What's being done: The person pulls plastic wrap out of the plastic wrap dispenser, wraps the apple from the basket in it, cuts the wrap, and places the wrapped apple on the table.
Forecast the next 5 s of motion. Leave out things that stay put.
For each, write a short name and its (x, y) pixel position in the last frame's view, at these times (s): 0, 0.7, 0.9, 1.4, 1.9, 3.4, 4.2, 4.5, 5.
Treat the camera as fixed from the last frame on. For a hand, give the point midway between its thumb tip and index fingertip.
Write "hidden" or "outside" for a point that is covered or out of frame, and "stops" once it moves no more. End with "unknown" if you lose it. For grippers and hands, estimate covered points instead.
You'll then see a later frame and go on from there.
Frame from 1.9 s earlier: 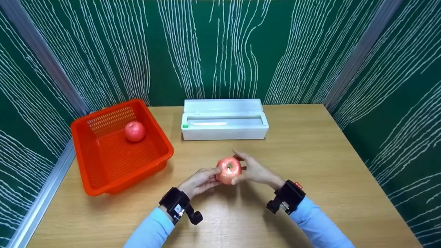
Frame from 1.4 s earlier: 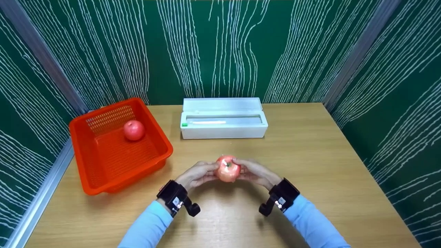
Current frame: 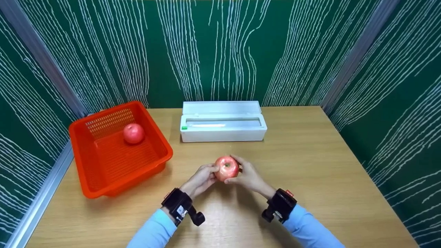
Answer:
yellowish-red apple in plastic wrap: (226, 168) (254, 151) (277, 136) (296, 136) (295, 138) (290, 131) stops
left hand: (231, 165) (231, 164) (230, 170) (230, 176) (230, 177) (210, 143) (210, 124) (209, 129) (207, 126)
right hand: (236, 166) (264, 150) (284, 136) (303, 137) (304, 140) (289, 123) (260, 116) (259, 128) (258, 128)

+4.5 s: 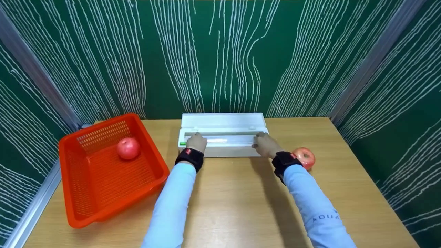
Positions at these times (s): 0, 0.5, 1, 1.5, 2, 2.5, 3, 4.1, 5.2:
clear plastic wrap sheet: (227, 141) (227, 141) (225, 140) (226, 138) (228, 133) (229, 128) (228, 124) (230, 110) (231, 96)
right hand: (263, 144) (263, 144) (265, 140) (267, 133) (269, 124) (271, 115) (275, 107) (280, 86) (290, 64)

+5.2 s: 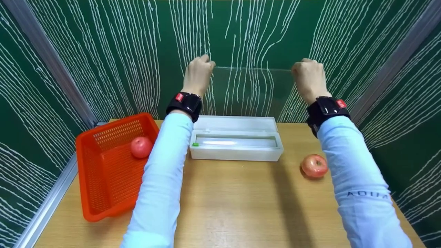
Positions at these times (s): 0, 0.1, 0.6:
left hand: (219, 66) (220, 63) (222, 56)
right hand: (306, 69) (306, 67) (312, 59)

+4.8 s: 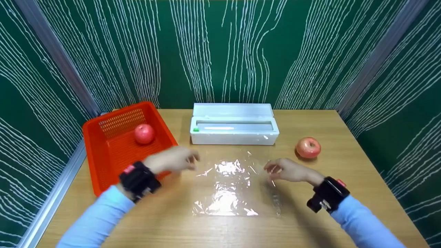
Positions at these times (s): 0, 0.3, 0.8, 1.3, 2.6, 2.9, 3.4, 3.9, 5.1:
pinkish-red apple: (143, 134) (143, 134) (147, 133) (147, 134) (222, 155) (233, 162) (240, 165) (237, 170) (237, 182)
left hand: (205, 163) (161, 130) (159, 126) (157, 132) (229, 151) (239, 159) (244, 164) (244, 169) (243, 182)
right hand: (275, 173) (276, 165) (273, 166) (270, 169) (250, 164) (247, 162) (250, 165) (248, 170) (251, 181)

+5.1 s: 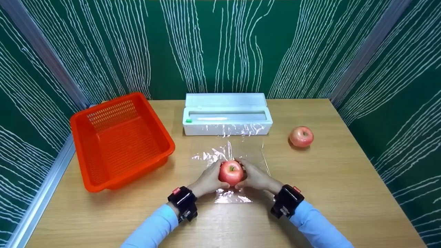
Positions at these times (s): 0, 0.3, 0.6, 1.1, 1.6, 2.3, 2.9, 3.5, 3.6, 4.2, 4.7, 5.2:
pinkish-red apple: (231, 172) (231, 173) (231, 173) (231, 173) (231, 173) (233, 173) (231, 170) (229, 162) (229, 161) (229, 159) (229, 156) (230, 154)
clear plastic wrap sheet: (229, 166) (229, 166) (229, 166) (230, 164) (229, 158) (227, 156) (228, 150) (229, 149) (229, 148) (230, 146) stops
left hand: (237, 172) (230, 181) (224, 203) (225, 192) (225, 177) (243, 176) (242, 167) (238, 154) (237, 153) (234, 149) (220, 147) (237, 154)
right hand: (245, 171) (252, 183) (254, 202) (254, 195) (255, 176) (252, 175) (256, 167) (256, 150) (251, 150) (240, 156) (239, 154) (240, 149)

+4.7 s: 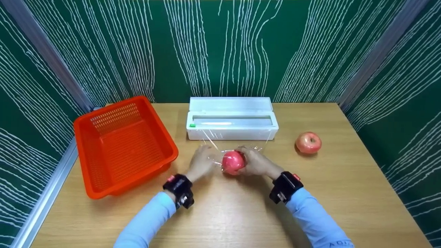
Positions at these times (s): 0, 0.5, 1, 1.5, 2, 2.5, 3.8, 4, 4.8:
pinkish-red apple: (233, 163) (234, 160) (234, 160) (234, 159) (236, 160) (235, 156) (231, 147) (232, 148) (232, 144)
clear plastic wrap sheet: (233, 151) (232, 150) (237, 153) (239, 152) (239, 153) (238, 151) (232, 141) stops
left hand: (224, 153) (242, 161) (241, 158) (241, 158) (243, 158) (242, 155) (239, 148) (240, 149) (238, 143)
right hand: (244, 161) (244, 155) (261, 152) (273, 150) (275, 156) unknown

